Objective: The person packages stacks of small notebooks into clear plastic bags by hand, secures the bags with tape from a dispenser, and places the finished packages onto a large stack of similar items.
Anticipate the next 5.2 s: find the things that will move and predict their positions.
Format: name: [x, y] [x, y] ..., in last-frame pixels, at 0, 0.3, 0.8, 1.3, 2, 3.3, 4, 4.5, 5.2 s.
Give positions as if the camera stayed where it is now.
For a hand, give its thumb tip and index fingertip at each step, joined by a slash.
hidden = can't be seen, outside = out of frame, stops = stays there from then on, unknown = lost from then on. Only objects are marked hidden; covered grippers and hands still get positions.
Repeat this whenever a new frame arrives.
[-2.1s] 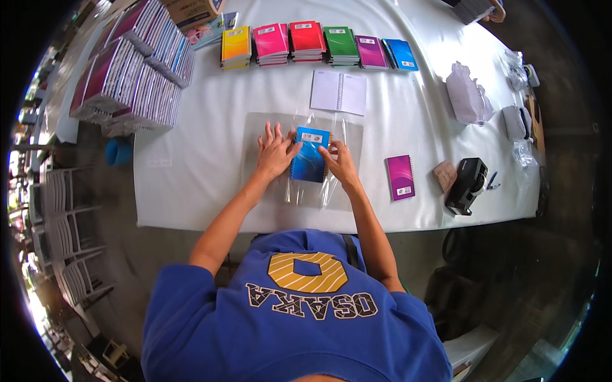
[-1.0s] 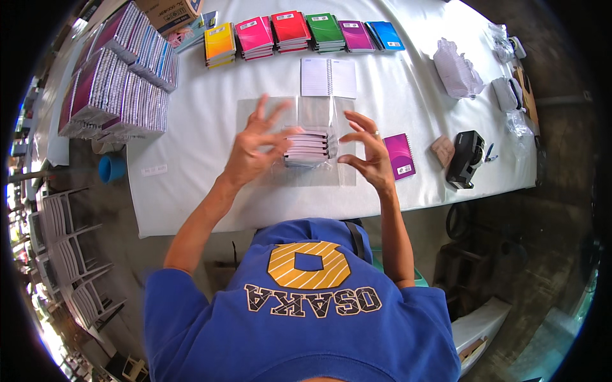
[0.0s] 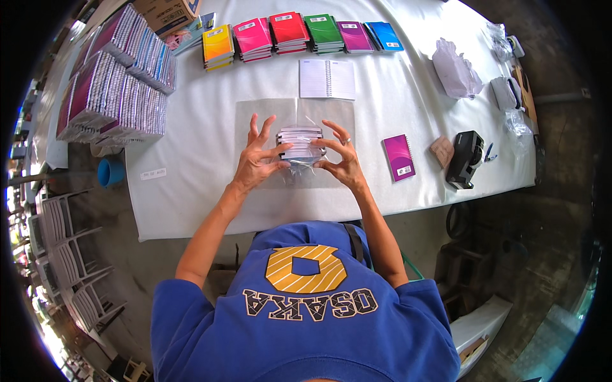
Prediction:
left hand: [287, 166]/[291, 146] [289, 169]/[290, 141] [293, 162]/[296, 144] [293, 136]/[289, 107] [281, 169]/[287, 141] [295, 146]/[299, 126] [286, 153]/[298, 130] [283, 156]/[301, 133] [263, 154]/[285, 131]
right hand: [312, 170]/[313, 143] [308, 171]/[313, 142] [306, 161]/[307, 145] [311, 136]/[315, 128] [314, 175]/[315, 148] [306, 142]/[315, 134] [308, 143]/[302, 137] [312, 159]/[295, 145] [459, 166]/[459, 168]

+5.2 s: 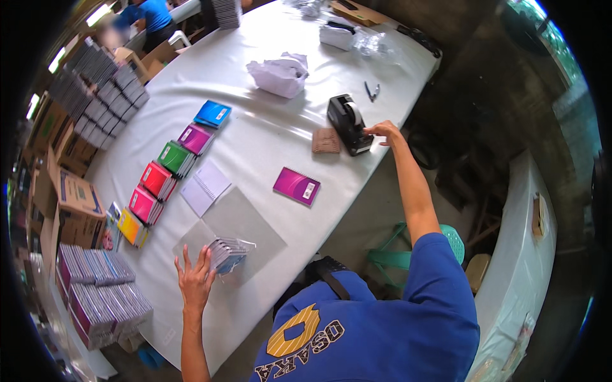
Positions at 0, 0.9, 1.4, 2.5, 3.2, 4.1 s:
left hand: [213, 273]/[209, 249] [221, 267]/[216, 245] [227, 262]/[221, 243] [203, 291]/[180, 265] [218, 264]/[184, 250] [212, 280]/[198, 269]
right hand: [363, 131]/[366, 132] [360, 166]/[367, 170] [228, 257]/[239, 264] [240, 249]/[210, 238] [253, 243]/[236, 250] [236, 242]/[224, 230]

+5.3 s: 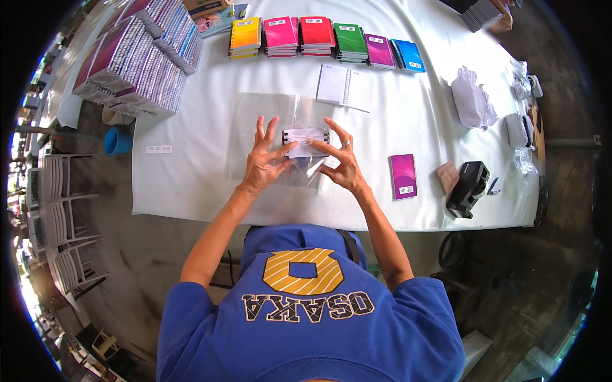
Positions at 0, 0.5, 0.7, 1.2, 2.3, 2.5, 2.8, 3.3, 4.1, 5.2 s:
left hand: [293, 162]/[297, 144] [294, 162]/[294, 141] [294, 160]/[297, 142] [280, 161]/[275, 140] [299, 144]/[307, 133] [298, 144]/[306, 140] [296, 154]/[307, 137] [287, 164]/[311, 140] [268, 157]/[299, 137] [298, 161]/[316, 136]
right hand: [316, 170]/[310, 143] [317, 169]/[320, 142] [317, 166]/[316, 144] [315, 159]/[314, 143] [313, 145]/[313, 133] [316, 147]/[312, 139] [313, 148]/[308, 140] [330, 168]/[318, 155] [465, 216]/[463, 210] [310, 165]/[308, 176]

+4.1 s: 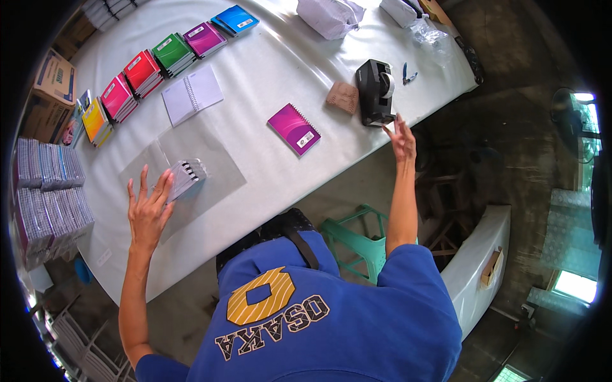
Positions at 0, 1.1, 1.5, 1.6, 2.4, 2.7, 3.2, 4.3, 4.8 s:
plastic-wrapped notebook bundle with blue and purple covers: [185, 179] [190, 179] [185, 178] [184, 178] [112, 202] hidden hidden [69, 234] [183, 205]
left hand: [165, 207]/[169, 175] [186, 193]/[181, 162] [175, 168]/[178, 146] [173, 171]/[179, 154] [94, 214]/[105, 193] unknown
right hand: [394, 121]/[390, 116] [197, 188]/[204, 198] [211, 177]/[216, 187] [216, 158]/[216, 174] [116, 207]/[116, 184] unknown

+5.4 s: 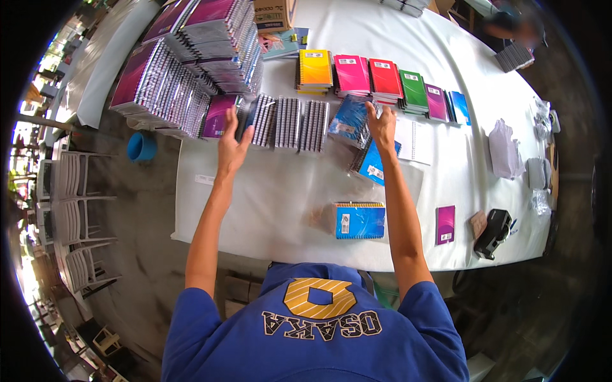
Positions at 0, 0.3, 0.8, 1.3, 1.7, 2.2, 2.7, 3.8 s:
sealed pack of spiral notebooks: [260, 121] [252, 117] [228, 125] [210, 122] [212, 126] hidden hidden hidden
sealed pack of spiral notebooks: [288, 123] [288, 123] [268, 113] [224, 111] [236, 110] [211, 115] [211, 120] hidden
sealed pack of spiral notebooks: [315, 126] [315, 126] [315, 126] [315, 126] [315, 126] [315, 126] [315, 126] [196, 177]
left hand: [252, 126]/[234, 106] [273, 159]/[251, 117] [233, 139]/[222, 130] [210, 141]/[202, 136] [199, 143]/[196, 138] [180, 136]/[196, 120] [323, 157]/[286, 127] [186, 211]/[174, 184]
right hand: [369, 111]/[380, 110] [322, 135]/[337, 123] [298, 148]/[274, 135] [260, 110]/[264, 92] [258, 75]/[257, 89] [224, 107]/[236, 97] [341, 126]/[347, 108] [225, 152]/[221, 116]

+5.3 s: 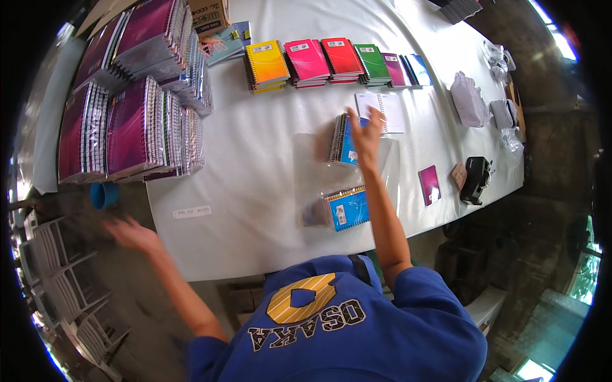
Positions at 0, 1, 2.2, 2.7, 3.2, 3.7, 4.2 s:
plastic-wrapped notebook bundle with blue and purple covers: [346, 208] [346, 208] [345, 198] [332, 194] [339, 195] [339, 195] hidden
sealed pack of spiral notebooks: [346, 140] [84, 154] [108, 131] stops
left hand: [114, 220]/[106, 221] [196, 239]/[169, 215] [343, 222]/[359, 190] [331, 212]/[343, 183] [344, 187]/[347, 170] [345, 188]/[348, 169] unknown
right hand: [346, 110]/[368, 106] [143, 164]/[111, 189] [384, 208]/[381, 200] [361, 182]/[359, 176] [356, 194]/[354, 192] [356, 191]/[356, 191] [363, 189]/[361, 186]

